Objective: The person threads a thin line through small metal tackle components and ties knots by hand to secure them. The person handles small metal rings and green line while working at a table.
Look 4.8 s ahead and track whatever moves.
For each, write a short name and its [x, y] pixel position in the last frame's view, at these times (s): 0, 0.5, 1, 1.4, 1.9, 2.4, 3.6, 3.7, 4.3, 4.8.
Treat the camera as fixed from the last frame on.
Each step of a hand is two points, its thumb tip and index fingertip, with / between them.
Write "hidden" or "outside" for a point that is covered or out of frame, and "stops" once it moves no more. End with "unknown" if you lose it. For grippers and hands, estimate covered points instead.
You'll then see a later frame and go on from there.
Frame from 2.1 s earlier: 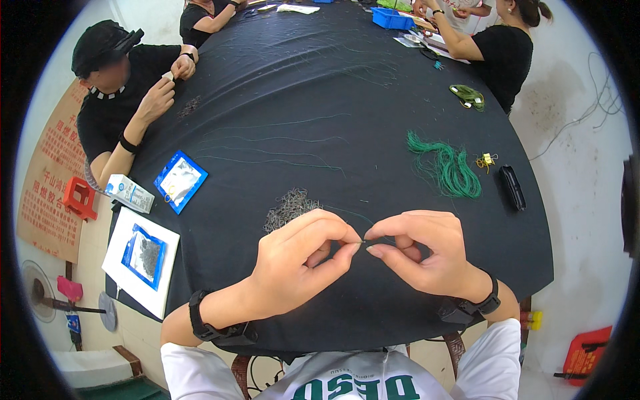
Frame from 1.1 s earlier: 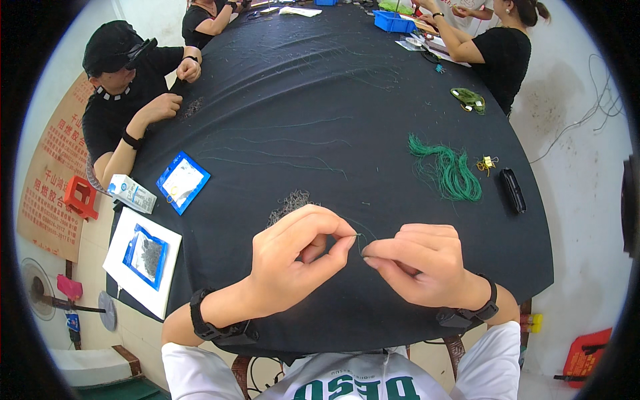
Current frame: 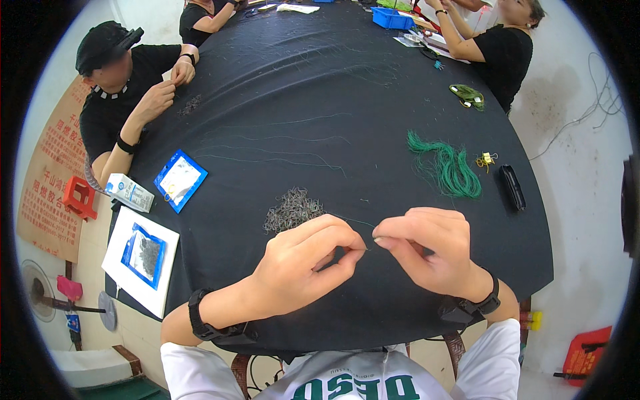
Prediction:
thin green line: [360, 222] [369, 244] [365, 236] [371, 236] [364, 221] [367, 248] [368, 237] [370, 237] [358, 224] [363, 250]
small metal hook: [366, 249] [367, 254] [357, 236] [358, 235] [368, 249] [369, 258] [358, 238] [359, 238] [372, 259] [362, 248]
left hand: [350, 253]/[356, 242] [352, 259]/[357, 250] [345, 238]/[344, 235] [344, 239]/[344, 233] [352, 252]/[357, 243] [352, 260]/[358, 250] [343, 241]/[345, 233] [343, 240]/[345, 231] [352, 265]/[362, 252] [344, 249]/[349, 242]
right hand: [381, 238]/[382, 232] [376, 234]/[371, 226] [363, 256]/[357, 248] [368, 263]/[360, 254] [390, 248]/[381, 231] [373, 241]/[366, 232] [372, 259]/[361, 245] [375, 258]/[362, 243] [385, 240]/[376, 227] [370, 256]/[363, 248]

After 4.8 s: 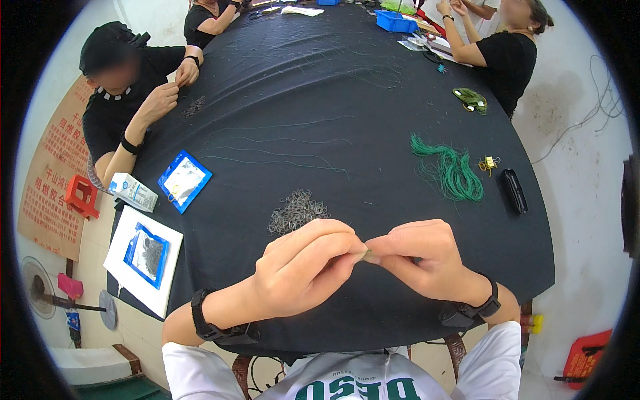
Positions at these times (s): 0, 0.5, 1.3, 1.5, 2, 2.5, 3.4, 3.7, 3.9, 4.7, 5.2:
thin green line: [368, 252] [371, 244] [364, 217] [366, 216] [377, 218] [357, 224] [366, 234] [359, 240] [369, 251] [391, 254] [375, 264]
small metal hook: [367, 250] [367, 243] [378, 263] [379, 260] [376, 256] [375, 260] [376, 257] [377, 266] [374, 260] [374, 254] [376, 264]
left hand: [348, 251]/[355, 243] [350, 246]/[354, 237] [363, 266]/[366, 258] [364, 262]/[369, 255] [358, 257]/[364, 251] [356, 268]/[363, 255] [355, 257]/[363, 252] [356, 264]/[365, 260] [355, 261]/[364, 256] [352, 255]/[360, 249] [357, 262]/[364, 259]
right hand: [374, 258]/[368, 249] [374, 263]/[368, 255] [385, 241]/[382, 231] [386, 237]/[384, 228] [394, 244]/[390, 234] [376, 246]/[370, 240] [393, 257]/[387, 242] [383, 244]/[380, 234] [375, 252]/[368, 246] [387, 276]/[379, 266] [380, 251]/[374, 243]

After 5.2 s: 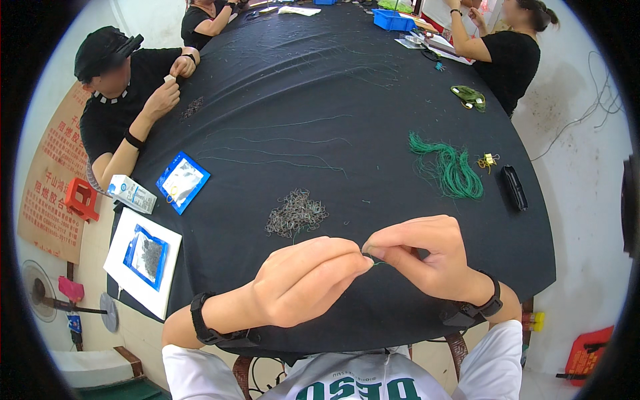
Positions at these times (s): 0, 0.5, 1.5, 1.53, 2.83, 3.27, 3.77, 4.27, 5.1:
thin green line: [374, 263] [368, 250] [369, 258] [370, 260] [372, 233] [380, 223] [357, 219] [360, 232] [403, 187]
small metal hook: [374, 263] [368, 249] [373, 264] [373, 264] [370, 232] [380, 222] [365, 236] [359, 233] [354, 228]
left hand: [355, 262]/[362, 258] [348, 254]/[354, 243] [356, 265]/[364, 258] [356, 266]/[363, 256] [356, 240]/[357, 227] [353, 245]/[362, 226] [354, 244]/[355, 233] [348, 236]/[351, 230] [350, 229]/[351, 231]
right hand: [379, 250]/[372, 242] [369, 263]/[364, 254] [378, 258]/[372, 254] [377, 260]/[369, 258] [382, 234]/[373, 230] [394, 218]/[383, 224] [372, 238]/[367, 235] [375, 229]/[367, 230] [475, 124]/[467, 129]

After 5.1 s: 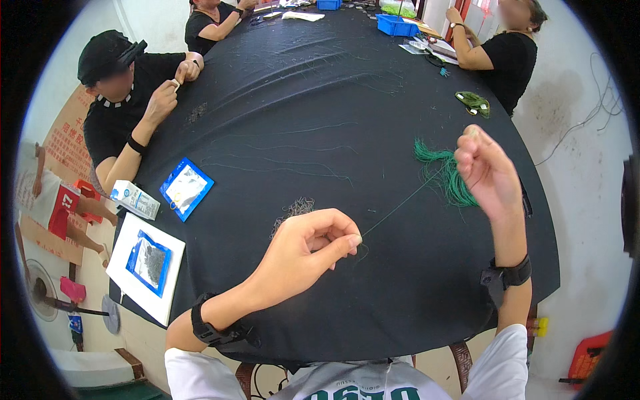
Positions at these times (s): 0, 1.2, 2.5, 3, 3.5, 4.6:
small metal hook: [361, 238] [358, 229] [376, 251] [370, 254] [368, 242] [363, 232]
right hand: [481, 133]/[474, 138] [461, 150]/[460, 126] [385, 254]/[379, 255] [379, 259]/[371, 262] [390, 242]/[383, 246] [386, 243]/[372, 237]

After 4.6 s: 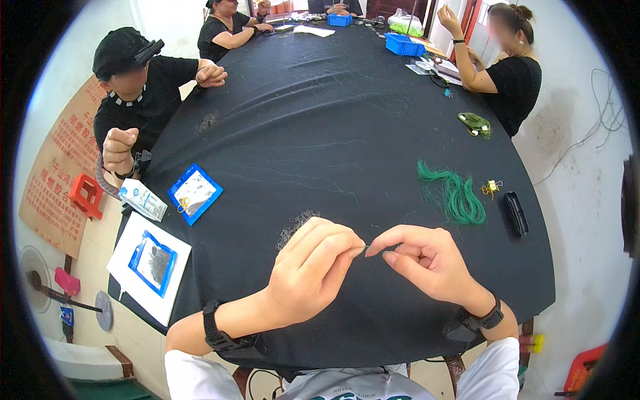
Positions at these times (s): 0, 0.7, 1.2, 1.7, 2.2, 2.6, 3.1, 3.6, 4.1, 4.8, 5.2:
thin green line: [405, 215] [406, 219] [406, 222] [401, 232] [389, 251] [357, 199] [303, 136] [302, 141] [309, 137] [294, 142] [294, 142]
small metal hook: [366, 246] [368, 252] [368, 258] [372, 263] [364, 238] [311, 185] [237, 136] hidden hidden hidden hidden
thin green line: hidden hidden hidden hidden hidden hidden hidden hidden hidden [428, 184] [395, 229]
left hand: [352, 247]/[357, 243] [355, 252]/[358, 247] [358, 256]/[360, 249] [358, 263]/[363, 254] [351, 241]/[354, 235] [304, 187]/[305, 187] [234, 137]/[234, 136] [229, 143]/[227, 143] [224, 139]/[221, 141] [266, 174]/[264, 169] [341, 236]/[347, 196]
right hand: [387, 257]/[374, 251] [388, 256]/[377, 250] [392, 258]/[384, 252] [394, 263]/[385, 259] [401, 248]/[393, 244] [410, 216]/[410, 217] [384, 138]/[384, 140] [378, 132]/[378, 132] [437, 146]/[435, 143] [429, 180]/[434, 181] [400, 226]/[403, 223]

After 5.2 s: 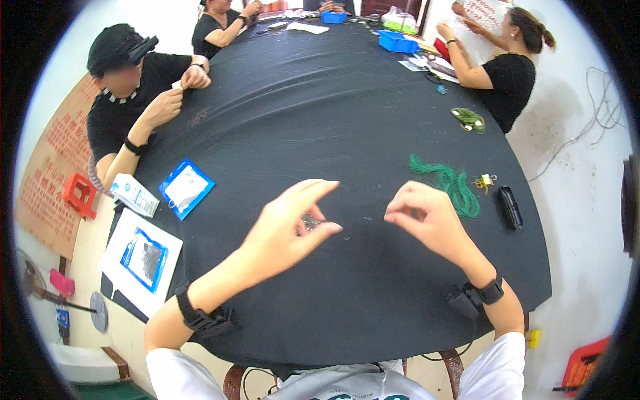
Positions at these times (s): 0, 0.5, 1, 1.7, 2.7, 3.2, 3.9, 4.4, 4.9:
thin green line: [386, 220] [352, 246] [349, 311] [362, 306] [365, 285] [362, 286] stops
left hand: [332, 227]/[337, 186] [357, 262]/[374, 216] [306, 220]/[306, 212] [329, 267]/[337, 258] [309, 238]/[309, 231] [310, 244]/[308, 237] [306, 246]/[303, 239] stops
right hand: [391, 217]/[394, 214] [360, 235]/[355, 239] [378, 222]/[378, 228] [372, 225]/[371, 228] [348, 243]/[347, 248] stops

